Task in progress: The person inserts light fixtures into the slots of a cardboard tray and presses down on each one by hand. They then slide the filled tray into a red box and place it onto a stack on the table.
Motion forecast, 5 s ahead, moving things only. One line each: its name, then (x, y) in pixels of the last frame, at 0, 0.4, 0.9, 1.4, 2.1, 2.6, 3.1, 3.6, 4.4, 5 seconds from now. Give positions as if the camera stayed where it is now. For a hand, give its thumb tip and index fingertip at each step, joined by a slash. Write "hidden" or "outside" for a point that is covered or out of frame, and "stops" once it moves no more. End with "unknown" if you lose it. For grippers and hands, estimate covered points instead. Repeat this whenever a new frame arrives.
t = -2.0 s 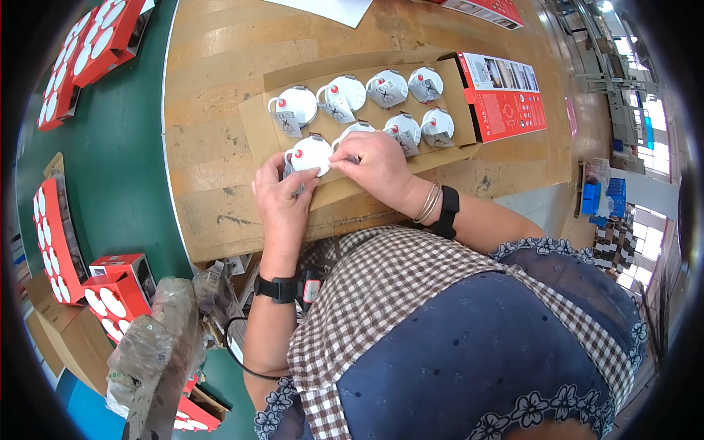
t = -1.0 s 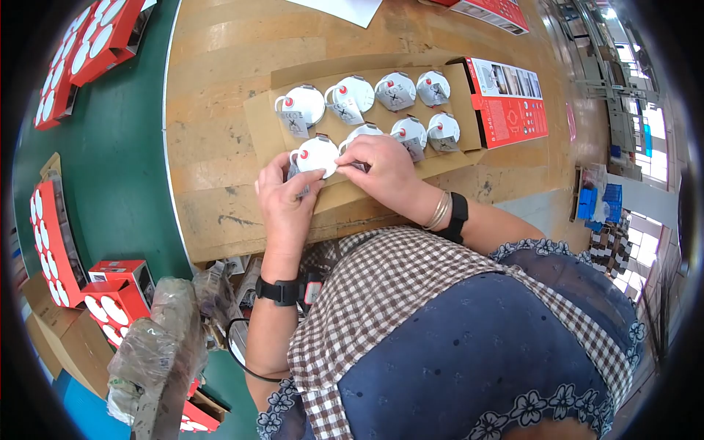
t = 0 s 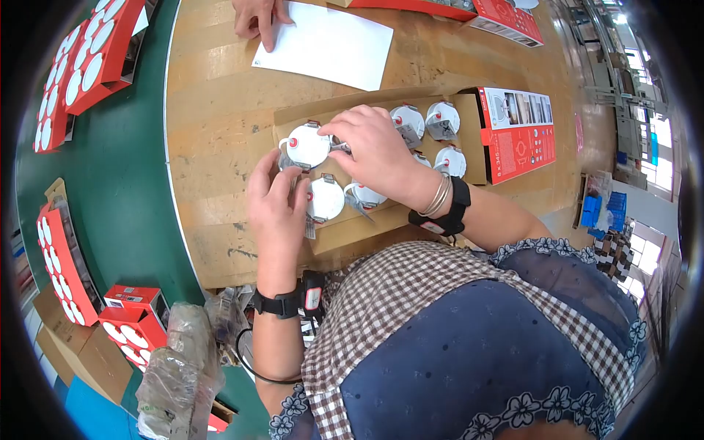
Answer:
left hand: (304, 184)/(297, 170) (303, 163)/(295, 140) (313, 170)/(307, 149) (315, 166)/(315, 155) stops
right hand: (333, 151)/(324, 136) (334, 149)/(333, 146) (336, 149)/(336, 148) (335, 147)/(339, 148) (339, 146)/(341, 145) (342, 147)/(344, 146) (344, 150)/(344, 146) (344, 149)/(346, 148) stops

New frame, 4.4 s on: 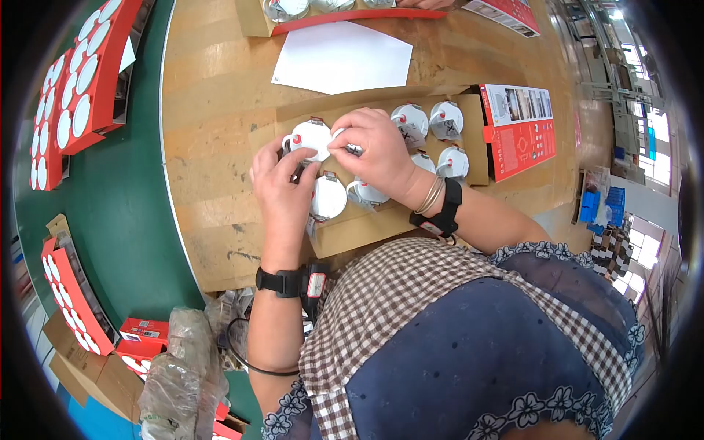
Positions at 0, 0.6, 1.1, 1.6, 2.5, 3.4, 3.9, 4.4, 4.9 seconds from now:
right hand: (336, 150)/(337, 148) (336, 153)/(336, 151) (340, 147)/(338, 141) (415, 128)/(412, 121) (394, 132)/(392, 119) (388, 132)/(389, 130) (381, 131)/(383, 132) (382, 130)/(383, 131) (381, 136)/(384, 134)

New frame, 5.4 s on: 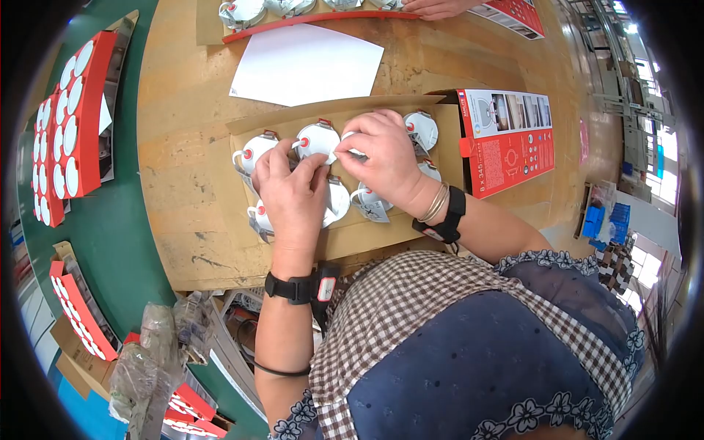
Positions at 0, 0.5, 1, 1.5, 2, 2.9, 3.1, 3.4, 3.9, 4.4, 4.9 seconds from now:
left hand: (321, 170)/(320, 159) (320, 170)/(318, 159) (319, 172)/(307, 152) (330, 243)/(329, 226) (323, 239)/(322, 230) (327, 225)/(326, 223) stops
right hand: (342, 153)/(345, 154) (342, 152)/(345, 153) (350, 148)/(343, 129) (367, 220)/(363, 207) (354, 213)/(349, 191) (348, 206)/(351, 205) (347, 204)/(350, 203) (350, 206)/(352, 203) (348, 209)/(350, 208) (348, 211)/(350, 210) unknown

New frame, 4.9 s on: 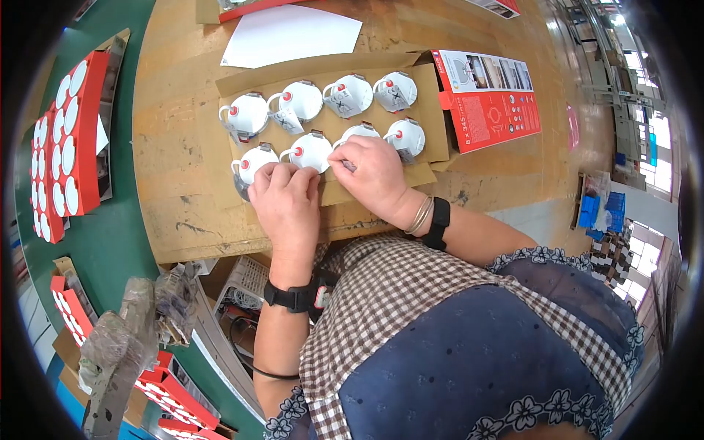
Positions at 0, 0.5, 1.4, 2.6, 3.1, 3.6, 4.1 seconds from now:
left hand: (314, 179)/(311, 175) (312, 179)/(310, 174) (310, 181)/(307, 175) (306, 190)/(302, 182) stops

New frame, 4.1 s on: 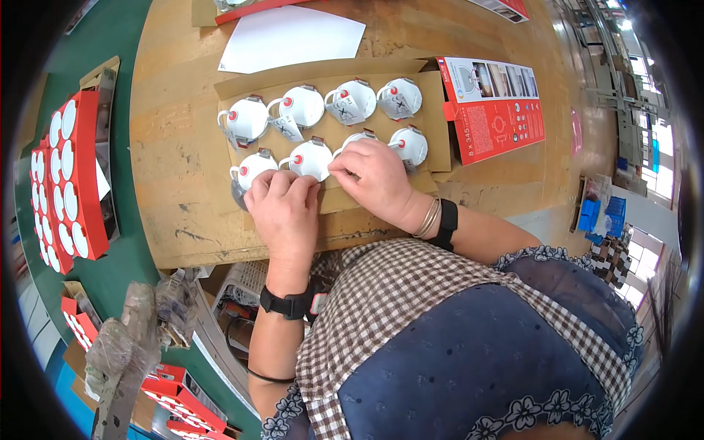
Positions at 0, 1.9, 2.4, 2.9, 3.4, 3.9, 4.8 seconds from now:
right hand: (335, 172)/(338, 169) (330, 171)/(334, 170) (336, 168)/(337, 161) (367, 149)/(367, 141) (279, 199)/(270, 172) (277, 187)/(278, 180) (278, 184)/(280, 183)

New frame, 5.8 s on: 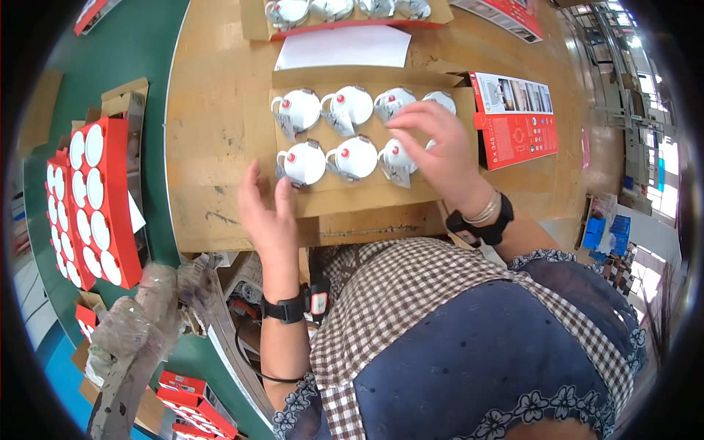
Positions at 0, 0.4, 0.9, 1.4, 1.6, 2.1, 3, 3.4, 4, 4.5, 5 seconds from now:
red cardboard tray of white downlights: (374, 132) (374, 132) (374, 132) (367, 150) (365, 168) (384, 174) (398, 166) (397, 160) (382, 166) (373, 182) (503, 106)
round white downlight: (399, 156) (399, 156) (399, 156) (400, 171) (399, 189) (421, 196) (450, 176) (449, 174) (444, 182) (435, 199) (534, 194)
left hand: (280, 178)/(258, 163) (283, 167)/(259, 158) (339, 214)/(317, 186) (357, 231)/(367, 222) (360, 249)/(370, 241) (375, 250)/(381, 237) (408, 222)/(424, 179) (357, 198)/(389, 159) (357, 197)/(385, 163) (351, 207)/(378, 174) (523, 125)/(539, 68)
right hand: (399, 135)/(397, 125) (495, 150)/(503, 122) (470, 190)/(465, 170) (468, 217)/(469, 204) (462, 200)/(463, 183) (454, 197)/(447, 157) (500, 188)/(493, 170) (507, 199)/(509, 172) (496, 151)/(484, 133) (479, 128)/(449, 140) (586, 135)/(564, 118)

